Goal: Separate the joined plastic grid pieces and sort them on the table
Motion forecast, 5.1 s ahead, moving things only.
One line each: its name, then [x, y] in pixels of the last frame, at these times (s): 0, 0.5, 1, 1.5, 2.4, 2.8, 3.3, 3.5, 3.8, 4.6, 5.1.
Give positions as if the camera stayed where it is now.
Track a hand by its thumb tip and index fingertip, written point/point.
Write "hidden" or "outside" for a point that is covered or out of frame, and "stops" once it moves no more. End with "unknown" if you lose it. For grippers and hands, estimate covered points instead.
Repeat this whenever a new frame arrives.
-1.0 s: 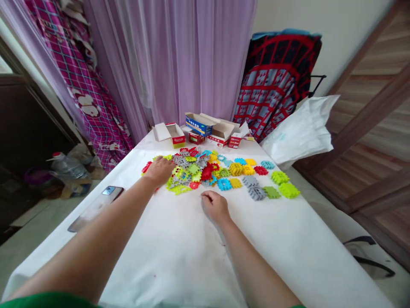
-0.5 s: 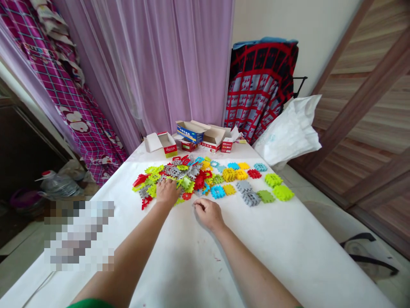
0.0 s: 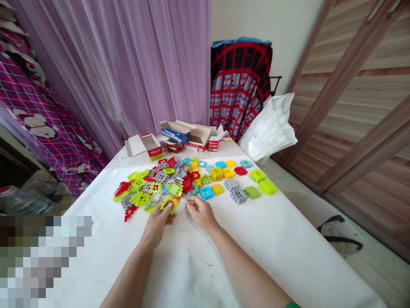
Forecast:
lime green open-centre frame piece: [169, 204] [178, 210] [185, 211] [178, 208] [183, 212] [184, 213] [203, 200] [260, 184] [271, 179] hidden hidden
left hand: [174, 202]/[172, 202] [177, 209]/[183, 207] [182, 214]/[181, 211] [177, 208]/[176, 209] [181, 212]/[180, 220] [182, 213]/[181, 221] [183, 213]/[184, 215] stops
right hand: [188, 206]/[184, 202] [185, 206]/[184, 206] [189, 203]/[189, 201] [186, 208]/[186, 207] [186, 220]/[182, 200] [187, 222]/[184, 204] [203, 207]/[208, 194] [251, 187]/[261, 182] [267, 179]/[277, 178] [254, 174]/[265, 169] [251, 173]/[260, 167]

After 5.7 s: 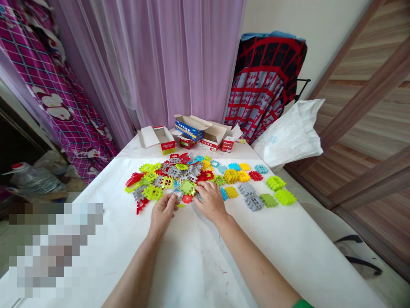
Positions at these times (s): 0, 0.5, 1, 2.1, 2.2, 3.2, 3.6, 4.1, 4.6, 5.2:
lime green toothed square piece: [187, 187] [192, 185] [191, 202] [286, 194] stops
lime green toothed square piece: hidden hidden hidden hidden hidden hidden hidden [170, 205] [169, 199] [187, 202]
gray triangular grid piece: hidden hidden hidden hidden hidden hidden [177, 198] [192, 206] stops
left hand: [177, 194]/[178, 199] [176, 193]/[177, 196] [189, 201]/[186, 204] [195, 206]/[193, 207] [195, 205]/[192, 207] [166, 197]/[165, 192] [175, 200]/[176, 193] [169, 210]/[168, 202] [171, 206]/[168, 197] [185, 203]/[185, 210]
right hand: [195, 196]/[192, 190] [195, 185]/[193, 186] [195, 198]/[192, 192] [295, 199]/[284, 185] [296, 199]/[284, 184] [202, 209]/[194, 209] [203, 208]/[197, 208] [203, 207]/[199, 201] [202, 209]/[197, 206] [194, 215]/[197, 194]

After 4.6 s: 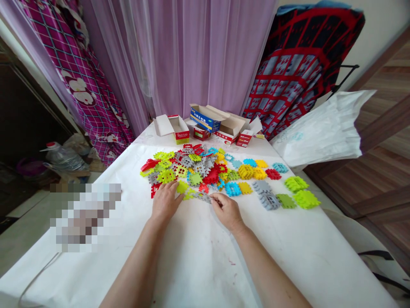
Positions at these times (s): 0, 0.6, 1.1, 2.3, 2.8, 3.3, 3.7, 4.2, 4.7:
lime green toothed square piece: [182, 187] [201, 191] [210, 198] [308, 194] [306, 192] [308, 197] stops
left hand: [183, 193]/[180, 185] [198, 192]/[197, 199] [211, 205]/[206, 207] [213, 202]/[209, 201] [214, 204]/[209, 201] [214, 204]/[211, 201] [202, 194]/[203, 194] [188, 183]/[190, 188] [188, 191]/[190, 196]
right hand: [214, 200]/[208, 197] [206, 206]/[210, 185] [213, 207]/[211, 194] [315, 204]/[309, 183] [298, 195]/[310, 186] unknown

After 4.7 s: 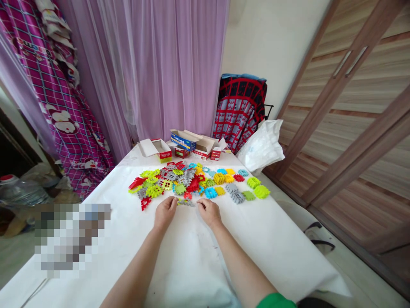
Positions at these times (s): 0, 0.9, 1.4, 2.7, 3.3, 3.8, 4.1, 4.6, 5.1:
lime green perforated grid piece: [154, 191] [154, 191] [154, 191] [154, 191] [154, 191] [155, 191] [155, 190] [160, 191] [172, 200]
left hand: [176, 199]/[178, 204] [163, 214]/[163, 218] [163, 214]/[164, 218] [167, 199]/[167, 207] [162, 196]/[160, 191] [156, 196]/[151, 186] [155, 195]/[150, 187] [160, 195]/[155, 190] [168, 207]/[165, 196]
right hand: [201, 204]/[196, 204] [205, 210]/[200, 210] [198, 206]/[195, 205] [190, 197]/[187, 199] stops

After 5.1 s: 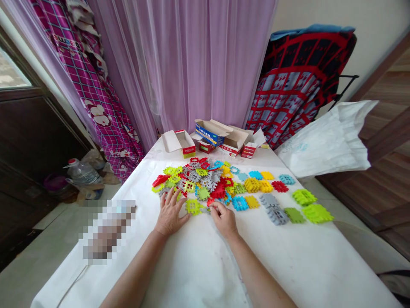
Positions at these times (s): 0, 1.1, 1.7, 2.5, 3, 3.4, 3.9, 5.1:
lime green perforated grid piece: [193, 206] [199, 214] [203, 213] [231, 216] [231, 216] [241, 219] [281, 208] [313, 208]
left hand: [189, 213]/[187, 200] [195, 219]/[196, 208] [196, 221]/[197, 208] [192, 215]/[195, 210] [192, 214]/[193, 208] stops
right hand: [212, 208]/[209, 207] [200, 222]/[197, 206] [205, 223]/[203, 205] [228, 222]/[235, 215] [231, 225]/[235, 216] [244, 228]/[246, 217] [281, 215]/[290, 207] [309, 196]/[317, 191]

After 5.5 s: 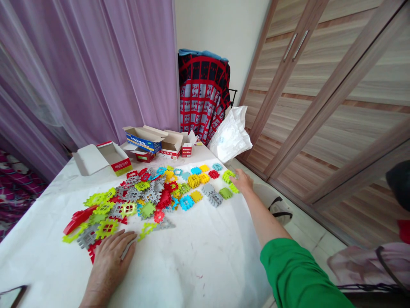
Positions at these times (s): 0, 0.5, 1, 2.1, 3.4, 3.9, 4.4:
lime green perforated grid piece: [107, 228] [107, 228] [107, 228] [106, 231] [174, 206] [172, 207] [190, 196]
left hand: [135, 244]/[137, 236] [134, 243]/[135, 236] [130, 245]/[134, 240] [113, 236]/[101, 230] [147, 237]/[148, 221] stops
right hand: [232, 176]/[234, 170] [191, 190]/[186, 189] [164, 228]/[157, 232] [165, 227]/[160, 229] [179, 212]/[175, 197] [167, 214]/[175, 202] [189, 203]/[192, 190]

